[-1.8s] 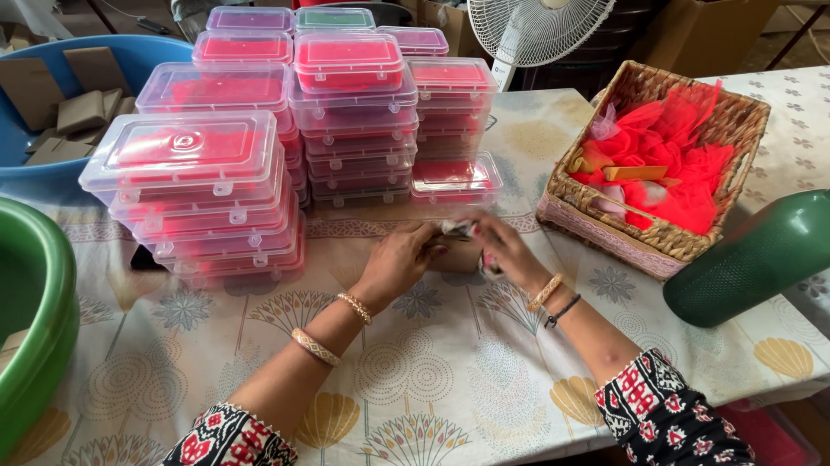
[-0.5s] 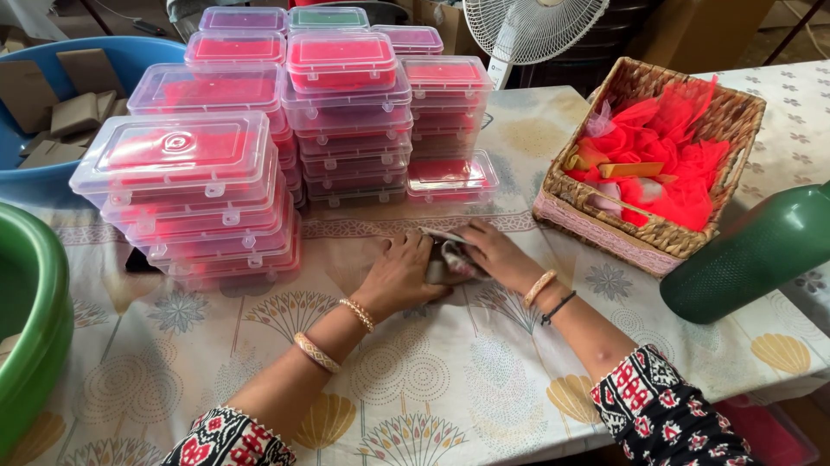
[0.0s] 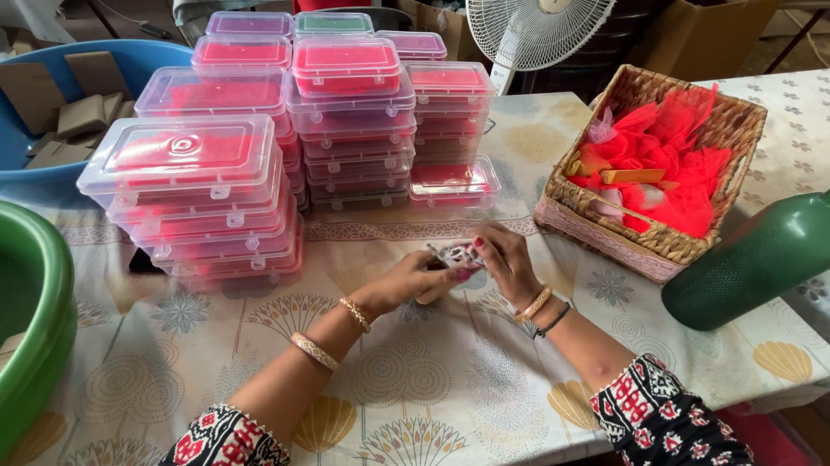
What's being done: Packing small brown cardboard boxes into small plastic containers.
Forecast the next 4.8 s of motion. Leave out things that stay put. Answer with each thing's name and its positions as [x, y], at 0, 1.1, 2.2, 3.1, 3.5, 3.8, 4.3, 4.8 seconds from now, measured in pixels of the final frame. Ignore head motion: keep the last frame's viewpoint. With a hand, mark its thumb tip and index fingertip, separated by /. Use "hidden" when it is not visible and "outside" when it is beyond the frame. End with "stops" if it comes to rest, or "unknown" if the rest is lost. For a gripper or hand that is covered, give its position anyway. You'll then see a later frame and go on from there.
small brown cardboard box: [438, 281] [459, 260] [438, 256] [434, 257] [438, 257] [433, 254] [418, 246] [416, 240]
floral wiping cloth: [459, 258] [499, 234] [474, 247] [453, 249] [470, 243] [476, 243] [473, 246] [489, 251]
left hand: [456, 275]/[459, 270] [449, 259]/[453, 241] [427, 288]/[417, 242] [426, 288]/[414, 232] [427, 288]/[415, 232] [422, 286]/[412, 227] [413, 274]/[402, 226] [417, 261]/[407, 221]
right hand: [482, 238]/[470, 241] [485, 217]/[487, 232] [473, 231]/[480, 221] [458, 257]/[443, 231] [477, 244]/[465, 221] [478, 242]/[475, 222] [477, 246]/[471, 225] [483, 237]/[472, 232]

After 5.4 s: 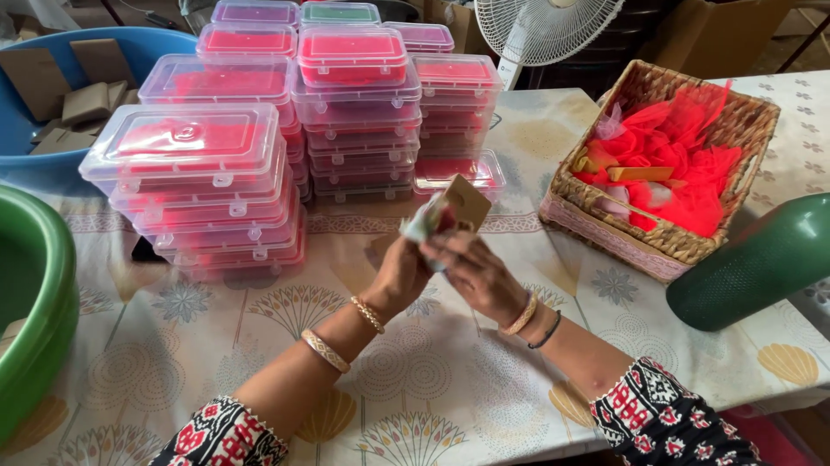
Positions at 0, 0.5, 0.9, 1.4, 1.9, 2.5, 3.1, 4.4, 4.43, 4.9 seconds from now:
small brown cardboard box: [458, 211] [434, 226] [444, 247] [425, 242] [421, 240] [403, 229] [418, 238] stops
floral wiping cloth: [425, 223] [452, 223] [464, 206] [471, 235] [469, 245] [438, 253] [481, 253] [529, 221] [530, 219] [543, 239]
left hand: [423, 223]/[451, 224] [409, 218]/[435, 218] [429, 223]/[454, 228] [421, 260]/[420, 223] [417, 263]/[415, 220] [403, 220]/[393, 202] [426, 250]/[408, 217] [417, 269]/[414, 224] [416, 269]/[413, 223] [407, 262]/[404, 223]
right hand: [441, 268]/[425, 245] [462, 250]/[459, 252] [486, 231]/[472, 221] [490, 230]/[475, 217] [481, 247]/[466, 232] [442, 269]/[431, 251] [485, 237]/[477, 244] [532, 212]/[527, 208] [537, 209]/[533, 203] [563, 222]/[559, 227]

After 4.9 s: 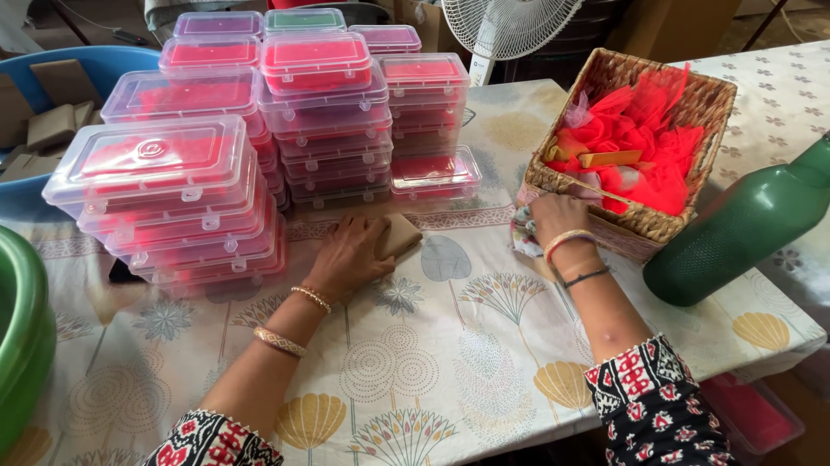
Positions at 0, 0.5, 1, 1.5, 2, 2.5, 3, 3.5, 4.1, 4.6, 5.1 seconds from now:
floral wiping cloth: [525, 230] [544, 209] [558, 201] [588, 215] [592, 206] [592, 206] [592, 206] [592, 206] [580, 201] [578, 214] [573, 220]
empty clear plastic container: hidden hidden hidden outside outside [676, 454] [786, 448] [478, 270] [504, 255] [501, 256] [478, 234]
left hand: [391, 263]/[385, 224] [390, 262]/[383, 226] [390, 259]/[384, 225] [394, 262]/[392, 225] [393, 255]/[392, 218] [389, 253]/[384, 219] [391, 260]/[387, 221] [437, 306]/[454, 227] [455, 293]/[462, 240] [474, 310]/[474, 249] [461, 296]/[457, 238]
right hand: [544, 212]/[541, 217] [570, 194]/[567, 196] [547, 222]/[564, 193] [592, 251]/[611, 219] [737, 424]/[749, 414] [658, 423]/[677, 401] [776, 454]/[753, 401] [466, 251]/[460, 238] [573, 216]/[586, 187] [573, 183]/[584, 180] [573, 188]/[577, 181]

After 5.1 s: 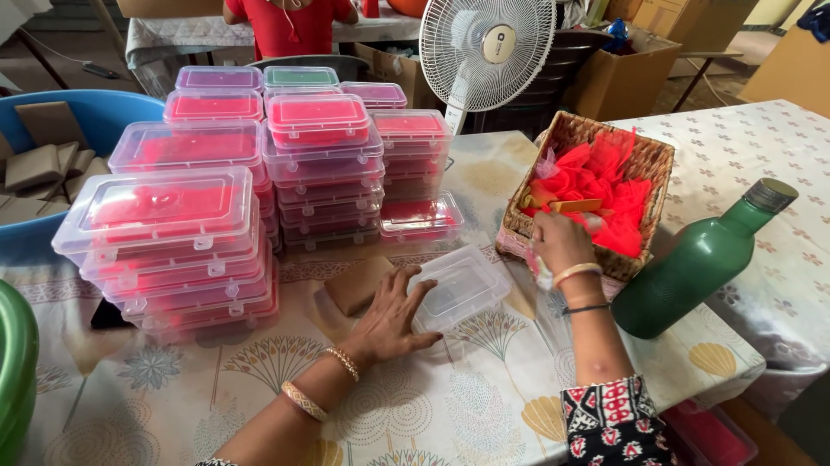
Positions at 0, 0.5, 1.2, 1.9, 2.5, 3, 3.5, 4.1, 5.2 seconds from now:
floral wiping cloth: [541, 267] [413, 266] [410, 260] [487, 229] [410, 254] [411, 295] [425, 301] [444, 291] [540, 228]
empty clear plastic container: [456, 287] [465, 286] [453, 286] [449, 300] [441, 301] [444, 296] [434, 288] [430, 282] [437, 296]
left hand: [438, 341]/[433, 283] [434, 340]/[419, 266] [436, 339]/[425, 267] [414, 285]/[408, 276] [388, 270]/[393, 270] [391, 271]/[386, 268] [385, 267]/[379, 263] [384, 264]/[379, 260] [384, 263]/[376, 250]
right hand: [540, 235]/[543, 229] [415, 297]/[418, 274] [418, 284]/[412, 266] [493, 230]/[492, 233] [420, 278]/[410, 256] [425, 307]/[419, 295] [440, 313]/[437, 300] [458, 299]/[450, 288] [539, 219]/[556, 228]

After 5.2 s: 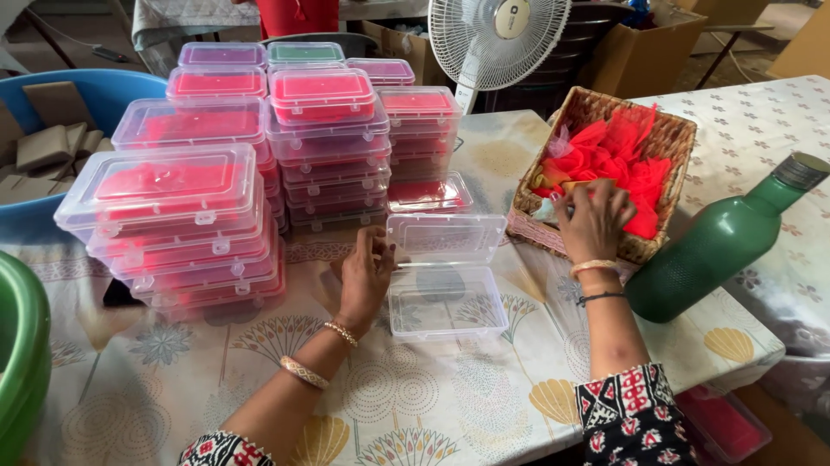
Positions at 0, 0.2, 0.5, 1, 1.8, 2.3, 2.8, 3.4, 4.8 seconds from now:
floral wiping cloth: [551, 210] [581, 213] stops
empty clear plastic container: [445, 280] [446, 283] [434, 288] [427, 287] [430, 315] [437, 326] [418, 327] [558, 293] [558, 293]
red mesh fabric piece: hidden hidden hidden [646, 213] [636, 194] [452, 241] [341, 248] [370, 266] [397, 265]
left hand: [391, 247]/[383, 233] [391, 252]/[388, 235] [386, 248]/[382, 239] [381, 245]/[377, 237] [391, 261]/[403, 257] [439, 276]/[436, 231] [360, 230]/[367, 227] [388, 252]/[383, 241] [378, 235]/[373, 241]
right hand: [550, 201]/[569, 210] [524, 199]/[535, 188] [504, 228]/[469, 222] [486, 257]/[476, 231] [658, 180]/[658, 169] [510, 224]/[515, 220] [404, 367]/[379, 303] [466, 279]/[473, 260] [424, 231]/[425, 220]

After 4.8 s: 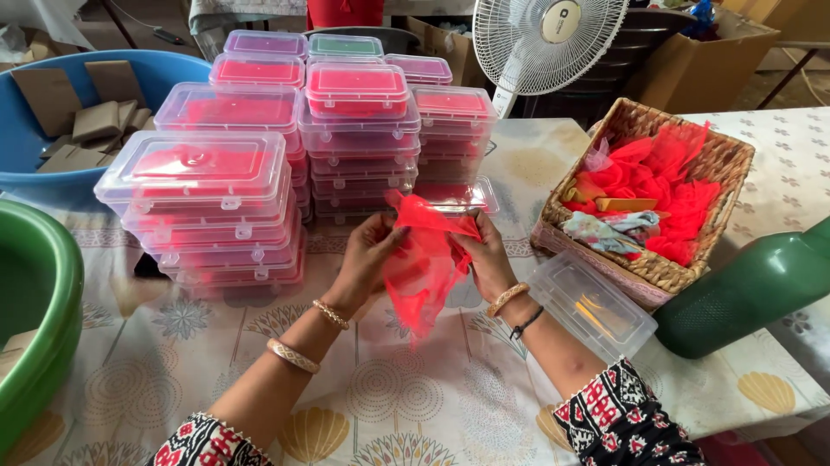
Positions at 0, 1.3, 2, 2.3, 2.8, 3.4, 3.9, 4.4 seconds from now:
red mesh fabric piece: [423, 261] [402, 276] [418, 257] [411, 262] [392, 311] [418, 328] [434, 312] [429, 313]
left hand: [406, 230]/[401, 235] [414, 236]/[415, 231] [386, 225]/[394, 213] [375, 197]/[377, 187] [396, 219]/[400, 209] [427, 244]/[427, 226] [449, 321]/[453, 314] [459, 330]/[464, 308]
right hand: [453, 230]/[455, 219] [452, 234]/[445, 208] [455, 240]/[467, 243] [447, 247]/[456, 237] [430, 276]/[416, 254] [441, 255]/[434, 236] [450, 258]/[451, 232] [450, 271]/[441, 260]

